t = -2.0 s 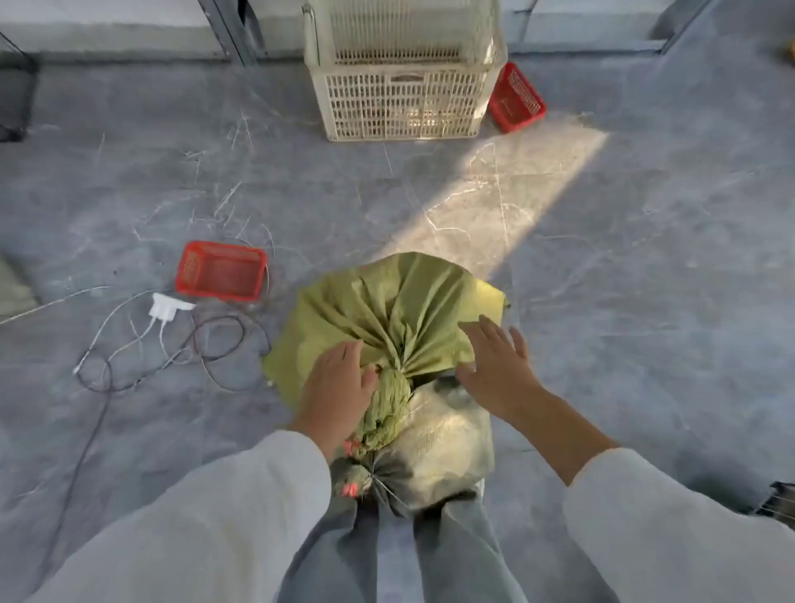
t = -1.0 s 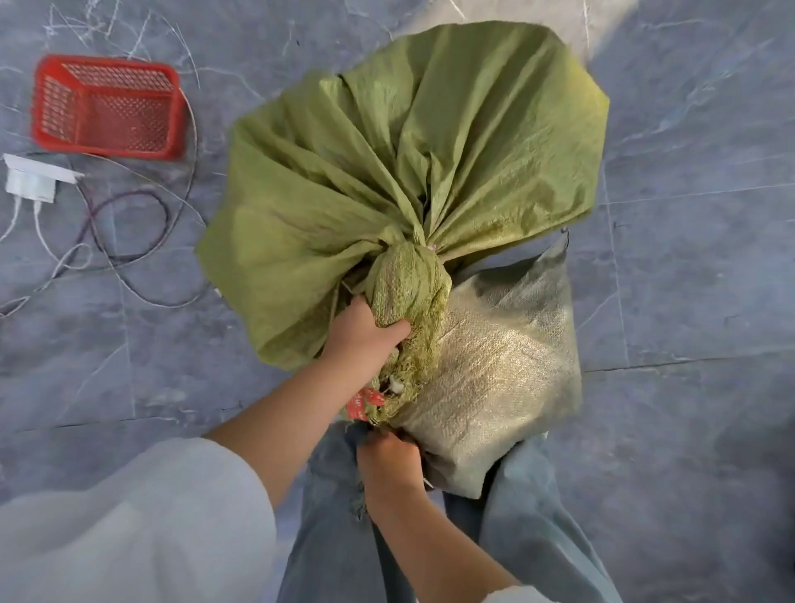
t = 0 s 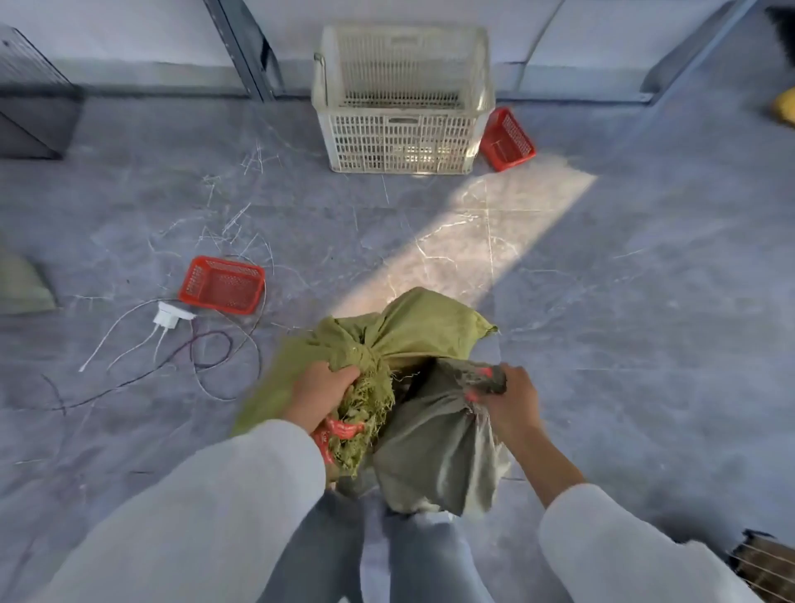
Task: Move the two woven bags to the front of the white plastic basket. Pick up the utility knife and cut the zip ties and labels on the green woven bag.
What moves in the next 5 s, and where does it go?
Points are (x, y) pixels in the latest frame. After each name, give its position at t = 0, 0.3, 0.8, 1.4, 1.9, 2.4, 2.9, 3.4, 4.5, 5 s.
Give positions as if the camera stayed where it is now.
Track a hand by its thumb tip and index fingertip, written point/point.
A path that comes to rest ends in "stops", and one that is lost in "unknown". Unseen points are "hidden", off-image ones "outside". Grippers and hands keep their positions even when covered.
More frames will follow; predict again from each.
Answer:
green woven bag: (360, 361) (380, 380) (371, 226) (381, 180) (405, 111) (397, 166) (388, 174) stops
gray woven bag: (441, 441) (489, 428) (487, 286) (482, 180) (482, 149) (476, 215) (474, 197) (448, 205) stops
left hand: (358, 369)/(353, 385) (381, 328)/(363, 333) (369, 170)/(365, 184) (394, 82)/(393, 100) (415, 80)/(412, 74) (429, 148)/(424, 154) (396, 135)/(384, 134) outside outside outside
right hand: (466, 397)/(478, 385) (476, 328)/(502, 325) (521, 198)/(533, 190) (482, 84)/(496, 64) (487, 71)/(482, 66) (447, 159)/(444, 153) (435, 130)/(439, 126) outside outside outside

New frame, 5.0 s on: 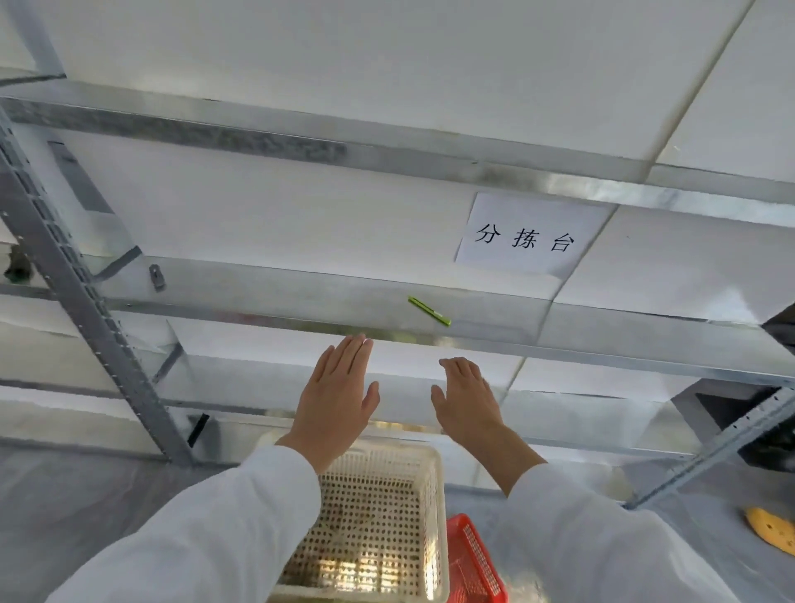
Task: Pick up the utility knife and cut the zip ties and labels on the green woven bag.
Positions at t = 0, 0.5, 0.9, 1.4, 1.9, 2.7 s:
green utility knife: (430, 311) (430, 311) (428, 316) (397, 363) (259, 593) outside
left hand: (375, 378)/(369, 338) (410, 321)/(399, 294) (400, 334)/(390, 309) (326, 342)/(316, 305) outside/(104, 547) outside
right hand: (435, 381)/(441, 356) (436, 314)/(437, 304) (435, 328)/(436, 327) (402, 387)/(385, 391) outside outside

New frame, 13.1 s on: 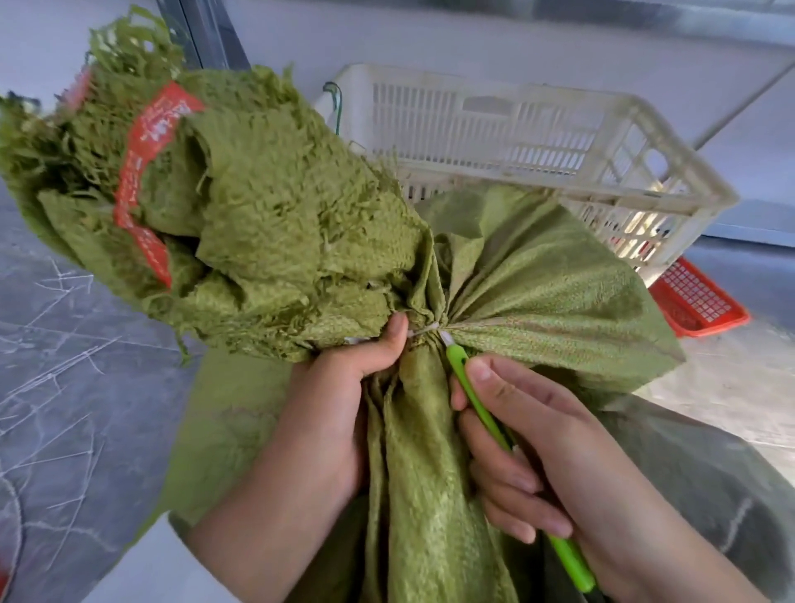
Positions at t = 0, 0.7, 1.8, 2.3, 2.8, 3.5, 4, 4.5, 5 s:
green woven bag: (404, 336) (409, 337) hidden hidden (412, 351) (417, 356) (436, 377) stops
green utility knife: (512, 454) (493, 455) (548, 438) (503, 409) (490, 355) (466, 320) (168, 244) (60, 422) (4, 403)
white zip tie: (420, 331) (443, 340) hidden hidden hidden (324, 321) (93, 289) (43, 438) hidden
left hand: (411, 320)/(418, 325) (434, 337)/(434, 325) unknown
right hand: (470, 363)/(459, 408) (467, 373)/(464, 404) (496, 364)/(507, 367) (491, 358)/(469, 367) (485, 353)/(445, 387) (476, 351)/(412, 329) (173, 251)/(191, 266) (64, 418)/(46, 443) (12, 416)/(22, 442)

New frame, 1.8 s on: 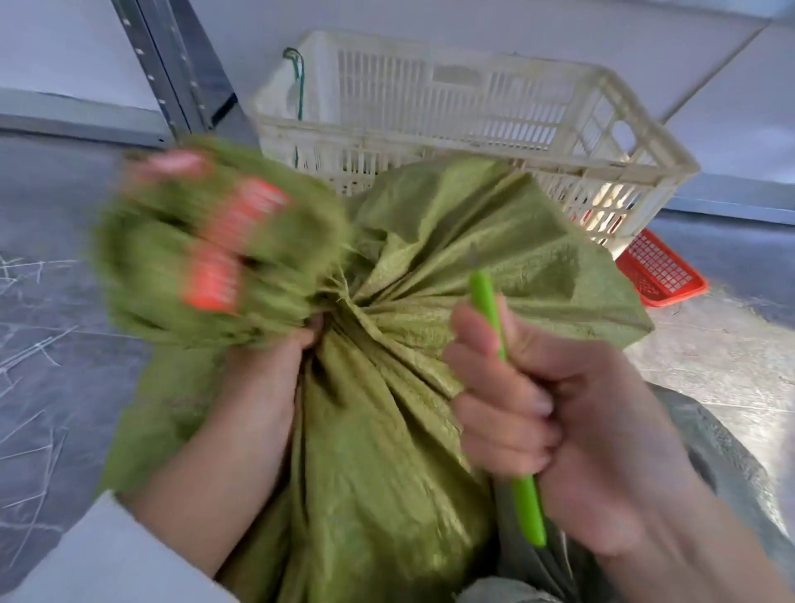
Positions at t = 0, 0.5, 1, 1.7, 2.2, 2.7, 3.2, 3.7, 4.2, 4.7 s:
green woven bag: hidden hidden (388, 331) (393, 337) (413, 357) (413, 357) (413, 357) (413, 357) (389, 347) (391, 371)
green utility knife: (506, 404) (462, 379) (451, 326) (419, 288) (97, 216) (4, 417) outside (125, 8) outside outside
white zip tie: hidden hidden hidden (280, 298) (18, 269) outside hidden hidden hidden hidden
right hand: (455, 335)/(464, 335) (449, 327)/(428, 338) (446, 324)/(407, 360) (429, 319)/(365, 299) (103, 223)/(125, 240) (8, 413)/outside outside (141, 29)/(166, 113) outside (775, 9)/(656, 105)

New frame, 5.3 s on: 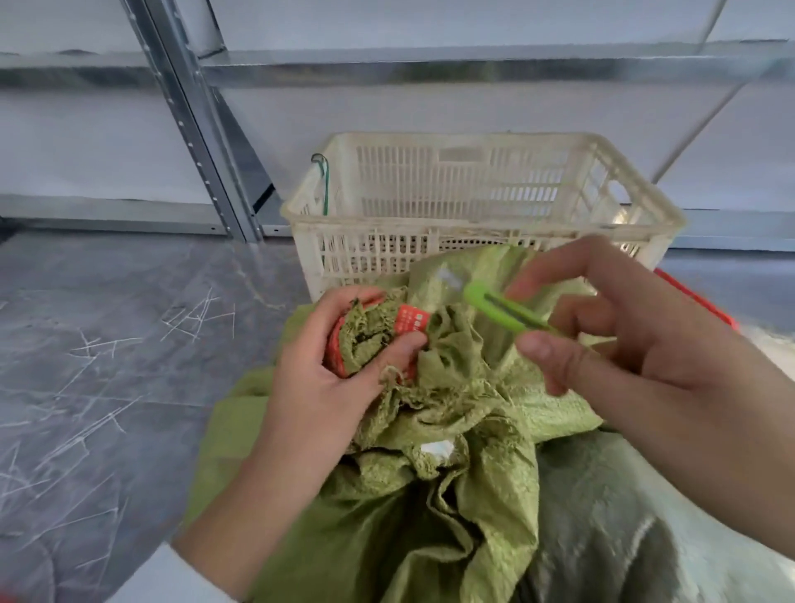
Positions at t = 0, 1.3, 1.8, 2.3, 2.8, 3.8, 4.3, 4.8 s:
green woven bag: (404, 441) (415, 455) (417, 447) (418, 446) (409, 454) (411, 446) (409, 442) (411, 449)
green utility knife: (534, 323) (552, 392) (533, 370) (537, 377) (535, 365) (537, 317) (523, 340) (519, 341)
left hand: (421, 342)/(396, 296) (403, 331)/(411, 308) (446, 379)/(442, 294) (442, 370)/(434, 359) (467, 413)/(445, 366) (440, 413)/(439, 391) (419, 370)/(404, 337) (428, 368)/(403, 346)
right hand: (516, 336)/(513, 281) (513, 421)/(492, 364) (511, 374)/(492, 334) (485, 365)/(486, 352) (510, 348)/(525, 383) (532, 308)/(525, 342) (495, 328)/(505, 365) (492, 331)/(499, 364)

